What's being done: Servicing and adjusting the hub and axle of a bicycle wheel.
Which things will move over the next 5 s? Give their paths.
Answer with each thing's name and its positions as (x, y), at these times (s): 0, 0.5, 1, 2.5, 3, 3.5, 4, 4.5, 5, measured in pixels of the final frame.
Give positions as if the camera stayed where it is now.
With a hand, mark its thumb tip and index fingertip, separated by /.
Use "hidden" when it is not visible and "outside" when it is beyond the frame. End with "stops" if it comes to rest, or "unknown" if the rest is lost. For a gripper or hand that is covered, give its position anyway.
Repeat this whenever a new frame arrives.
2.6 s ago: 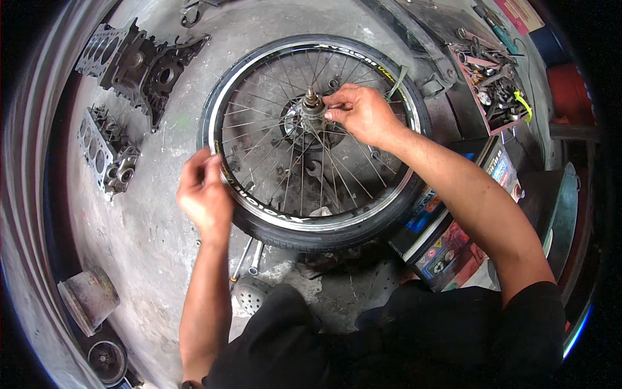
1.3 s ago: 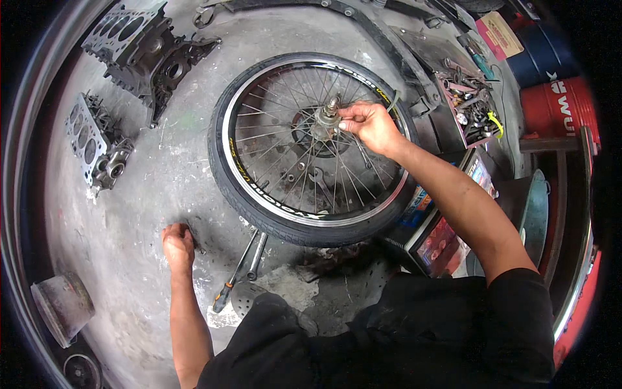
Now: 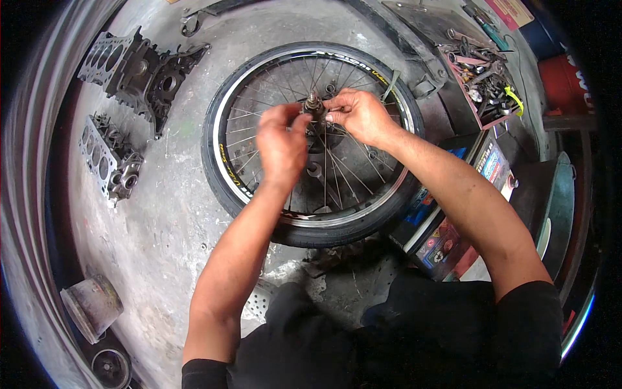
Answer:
left hand: (302, 116)/(294, 111) (166, 231)/(164, 230) (214, 252)/(212, 249) (318, 113)/(311, 111) (217, 161)/(213, 155) (173, 252)/(169, 250) (168, 243)/(166, 244) (291, 124)/(288, 114) (320, 115)/(322, 90)
right hand: (332, 118)/(328, 107) (349, 109)/(345, 99) (351, 107)/(348, 96) (335, 120)/(330, 108) (333, 122)/(330, 113) (364, 111)/(361, 101) (340, 119)/(335, 109) (337, 121)/(332, 111) (336, 123)/(335, 113)

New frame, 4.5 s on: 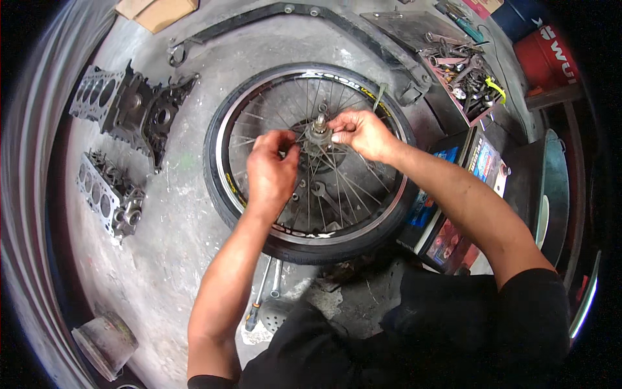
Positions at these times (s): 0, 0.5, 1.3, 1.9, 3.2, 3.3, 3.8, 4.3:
screwdriver with black and orange handle: (260, 295) (260, 295) (260, 295) (251, 274) (236, 181) (223, 185) (221, 200) (201, 280)
left hand: (293, 148)/(289, 138) (319, 136)/(319, 112) (196, 215)/(192, 213) (255, 276)/(250, 273) (301, 144)/(308, 143) (288, 144)/(304, 141) (280, 159)/(300, 149) (195, 259)/(194, 260)
right hand: (334, 139)/(328, 130) (334, 141)/(332, 131) (340, 136)/(334, 124) (348, 147)/(330, 123) (336, 129)/(329, 120) stops

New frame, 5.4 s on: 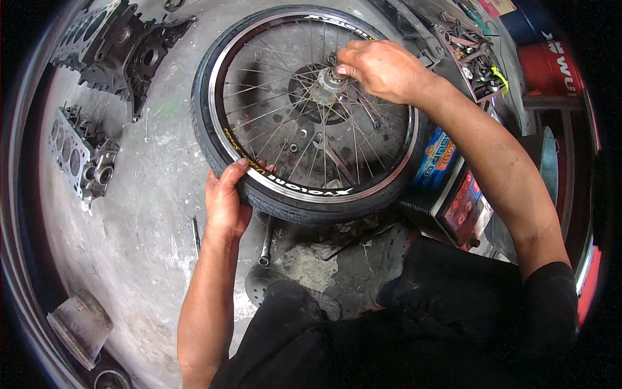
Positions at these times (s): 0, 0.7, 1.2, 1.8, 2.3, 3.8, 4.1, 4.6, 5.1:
bicycle wheel with black tire: (311, 109) (315, 104) (332, 96) (345, 90) (341, 90) (118, 182) (85, 189) (82, 160) (83, 175)
left hand: (247, 161)/(245, 155) (241, 174)/(232, 191) (301, 79)/(276, 100) (262, 112)/(246, 97) (224, 122)/(211, 113) (119, 182)/(108, 161) unknown
right hand: (343, 69)/(350, 61) (412, 86)/(434, 72) (396, 65)/(415, 62) (413, 46)/(425, 39) (427, 30)/(422, 17) unknown

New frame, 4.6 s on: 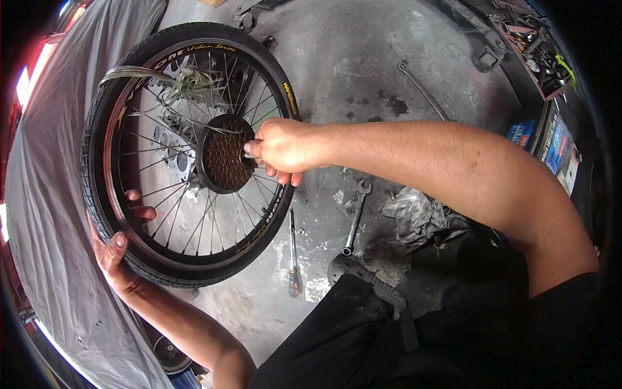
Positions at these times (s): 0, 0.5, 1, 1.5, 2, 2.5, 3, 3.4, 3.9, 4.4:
bicycle wheel with black tire: (192, 154) (191, 164) (192, 171) (196, 167) (194, 181) (192, 176) (194, 174) (193, 173) (192, 168) (196, 174)
left hand: (125, 233)/(112, 185) (113, 238)/(117, 205) (109, 233)/(111, 195) (115, 241)/(117, 206) (111, 254)/(116, 216) (121, 256)/(114, 213) (121, 259)/(114, 216) (119, 264)/(116, 226) (120, 259)/(118, 228) (133, 255)/(126, 238)
right hand: (248, 149)/(269, 165) (331, 138)/(325, 130) (384, 158)/(383, 149) (386, 149)/(382, 136) (405, 204)/(400, 190) (256, 172)/(253, 154) (243, 172)/(242, 157) (275, 161)/(277, 155) (321, 172)/(320, 169) (310, 186)/(310, 174)

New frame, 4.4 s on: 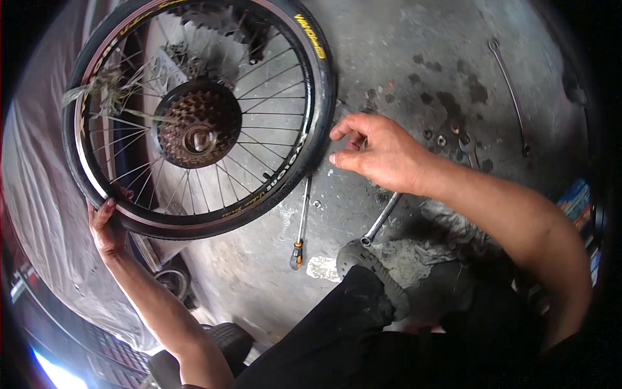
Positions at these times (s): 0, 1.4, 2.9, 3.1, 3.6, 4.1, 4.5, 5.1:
bicycle wheel with black tire: (199, 112) (340, 161) (355, 159) (327, 167) (327, 164) (326, 167) (315, 166) (320, 171)
left hand: (112, 203)/(108, 182) (286, 239)/(284, 222) (312, 224)/(296, 219) (316, 206)/(297, 187) (324, 203)/(306, 203) (313, 197)/(297, 193) (306, 209)/(290, 223) (305, 219)/(294, 214)
right hand: (335, 160)/(339, 141) (442, 76)/(448, 69) (419, 53)/(427, 60) (419, 55)/(430, 65) (416, 55)/(425, 62) (417, 55)/(424, 57) (419, 50)/(426, 48) (427, 53)/(434, 50)

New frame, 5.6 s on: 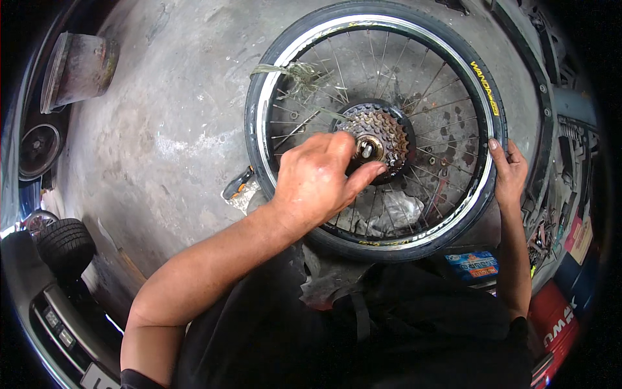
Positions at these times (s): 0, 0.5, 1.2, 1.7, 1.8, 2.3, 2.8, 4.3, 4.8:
bicycle wheel with black tire: (375, 132) (405, 144) (388, 148) (390, 151) (389, 150) (394, 151) (378, 152) (365, 144) (372, 142)
left hand: (374, 168)/(347, 155) (360, 172)/(365, 164) (356, 176)/(351, 162) (364, 174)/(361, 160) (366, 177)/(363, 158) (364, 174)/(366, 158) (370, 171)/(343, 150) (343, 131)/(344, 119) (383, 182)/(390, 143)
right hand: (494, 142)/(492, 139) (501, 132)/(472, 134) (398, 134)/(385, 142) (400, 137)/(388, 145) (400, 139)/(388, 147) (403, 141)/(391, 150) (398, 136)/(383, 141) (456, 126)/(472, 112) (414, 178)/(406, 145)

